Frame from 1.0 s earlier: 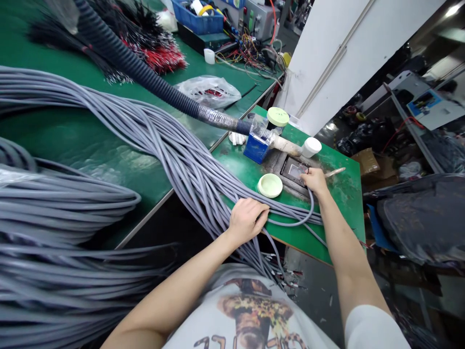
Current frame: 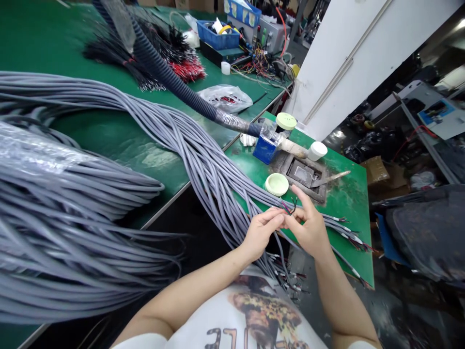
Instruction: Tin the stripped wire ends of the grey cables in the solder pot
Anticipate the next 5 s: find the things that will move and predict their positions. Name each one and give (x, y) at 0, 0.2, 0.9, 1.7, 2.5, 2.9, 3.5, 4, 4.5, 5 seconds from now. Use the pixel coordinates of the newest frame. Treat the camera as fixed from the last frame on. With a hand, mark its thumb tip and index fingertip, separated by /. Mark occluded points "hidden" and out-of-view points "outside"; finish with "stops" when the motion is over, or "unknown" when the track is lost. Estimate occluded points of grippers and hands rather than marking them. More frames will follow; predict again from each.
grey cable with stripped wire ends: (304, 233) (303, 235) (304, 241) (301, 242) (294, 240) (292, 242) (292, 241) (293, 241) (299, 243) (311, 213)
left hand: (284, 216)/(290, 221) (284, 214)/(287, 222) (291, 221)/(289, 217) (291, 211)/(293, 213) (284, 210)/(285, 215) (288, 210)/(285, 216) (286, 211)/(286, 214) (287, 205)/(286, 208) (284, 203)/(284, 199) (267, 201)/(270, 192)
right hand: (285, 215)/(292, 187) (283, 220)/(290, 191) (293, 227)/(287, 232) (293, 224)/(286, 224) (288, 227)/(282, 230) (293, 226)/(288, 210) (295, 225)/(283, 208) (297, 225)/(286, 209) (296, 212)/(288, 201) (286, 184)/(280, 181)

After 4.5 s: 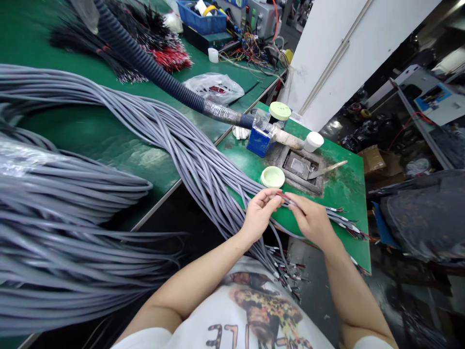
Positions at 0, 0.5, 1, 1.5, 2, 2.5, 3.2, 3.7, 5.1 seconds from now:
grey cable with stripped wire ends: (296, 236) (309, 205) (310, 203) (325, 189) (322, 190) (324, 190) (295, 292) hidden hidden
grey cable with stripped wire ends: (352, 261) (352, 261) (352, 261) (352, 261) (352, 261) (352, 261) (352, 261) (374, 250) (278, 235)
left hand: (280, 196)/(280, 193) (263, 195)/(265, 186) (263, 197)/(266, 187) (263, 197)/(265, 188) (263, 197)/(266, 189) (262, 197)/(266, 189) (296, 216)/(300, 212) (315, 230)/(312, 225) (269, 210)/(265, 209)
right hand: (292, 205)/(284, 194) (282, 177)/(276, 174) (279, 177)/(275, 178) (305, 165)/(303, 163) (304, 168)/(303, 167) (306, 168)/(305, 167) (301, 286)/(300, 303) (346, 245)/(341, 229) (272, 237)/(265, 231)

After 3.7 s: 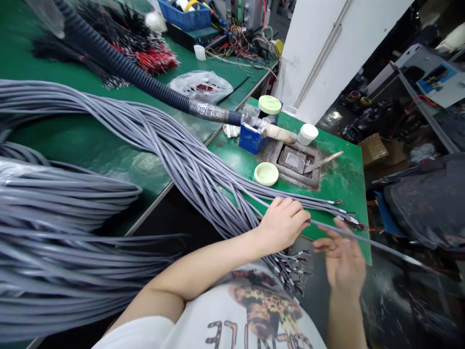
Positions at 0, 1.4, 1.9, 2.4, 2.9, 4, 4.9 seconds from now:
grey cable with stripped wire ends: (367, 241) (266, 233) (263, 230) (258, 230) (261, 230) (271, 243) (271, 244)
left hand: (308, 224)/(306, 220) (259, 207)/(256, 207) (255, 203)/(254, 207) (254, 201)/(255, 204) (255, 201)/(257, 203) (261, 210)/(258, 213) (265, 209)/(263, 206)
right hand: (340, 237)/(336, 221) (265, 234)/(258, 228) (267, 230)/(259, 224) (265, 230)/(258, 226) (268, 228)/(260, 223) (267, 214)/(262, 210) (270, 208)/(271, 223)

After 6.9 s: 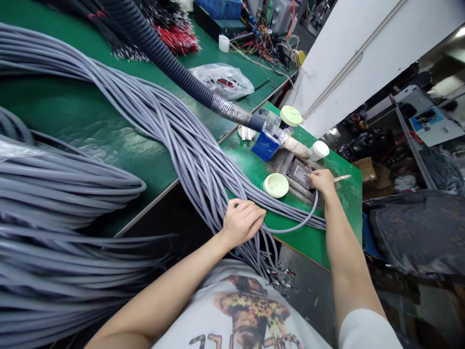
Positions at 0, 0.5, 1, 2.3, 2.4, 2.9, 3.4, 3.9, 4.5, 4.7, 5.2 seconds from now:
grey cable with stripped wire ends: (315, 207) (319, 210) (309, 219) (313, 204) (313, 204) (312, 243) (302, 267) (293, 267) (287, 266) (287, 269) (274, 266)
left hand: (262, 216)/(266, 214) (262, 216)/(266, 214) (261, 216)/(265, 214) (261, 216)/(265, 214) (261, 217)/(265, 214) (268, 218)/(269, 211) (274, 213)/(275, 217) (276, 219)/(282, 223) (287, 237)/(289, 247) (288, 243)/(290, 248) (270, 232)/(277, 238)
right hand: (310, 176)/(309, 180) (303, 174)/(306, 183) (280, 183)/(288, 189) (307, 176)/(308, 181) (308, 175)/(309, 181) (294, 198)/(301, 215) (278, 223)/(284, 238) (281, 234)/(278, 246) (286, 227)/(285, 220) (284, 223)/(280, 230) (302, 222)/(298, 219)

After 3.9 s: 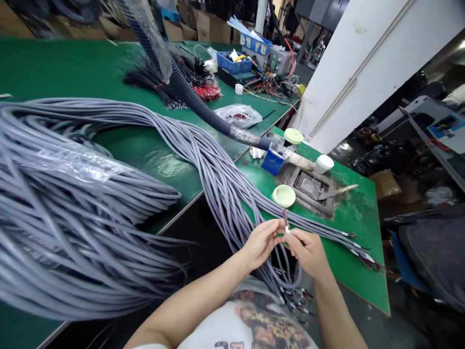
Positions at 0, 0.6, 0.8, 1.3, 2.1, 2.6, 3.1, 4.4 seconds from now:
grey cable with stripped wire ends: (299, 267) (294, 265) (293, 268) (282, 264) (260, 264) (265, 266) (263, 261) (306, 252)
left hand: (282, 222)/(288, 226) (292, 237)/(296, 249) (294, 243)/(297, 250) (277, 233)/(284, 240) (268, 233)/(276, 229) (274, 237)/(277, 230) (270, 228)/(273, 213) (284, 215)/(284, 223)
right hand: (287, 235)/(286, 248) (291, 228)/(290, 222) (289, 224)/(286, 231) (304, 222)/(301, 219) (287, 230)/(284, 229) (280, 220)/(282, 226) (292, 223)/(289, 218) (291, 233)/(287, 227)

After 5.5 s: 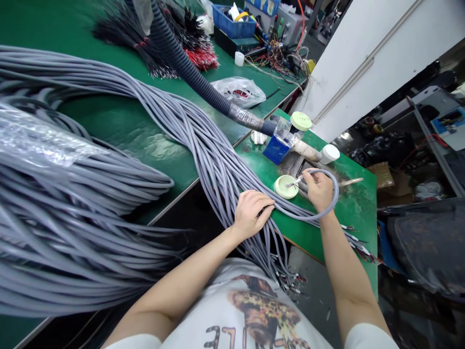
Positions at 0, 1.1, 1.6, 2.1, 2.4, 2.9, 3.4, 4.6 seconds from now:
grey cable with stripped wire ends: (333, 178) (355, 174) (348, 174) (309, 253) (280, 267) (275, 270) (269, 270) (291, 268)
left hand: (271, 208)/(274, 204) (271, 209)/(274, 205) (271, 209)/(275, 205) (274, 220)/(278, 224) (275, 224)/(275, 239) (276, 230)/(275, 247) (270, 224)/(270, 226) (281, 231)/(276, 232)
right hand: (306, 172)/(303, 173) (336, 167)/(332, 169) (331, 166)/(327, 169) (299, 238)/(290, 238) (285, 258)/(270, 256) (274, 255)/(270, 259) (265, 255)/(264, 266) (281, 234)/(281, 236)

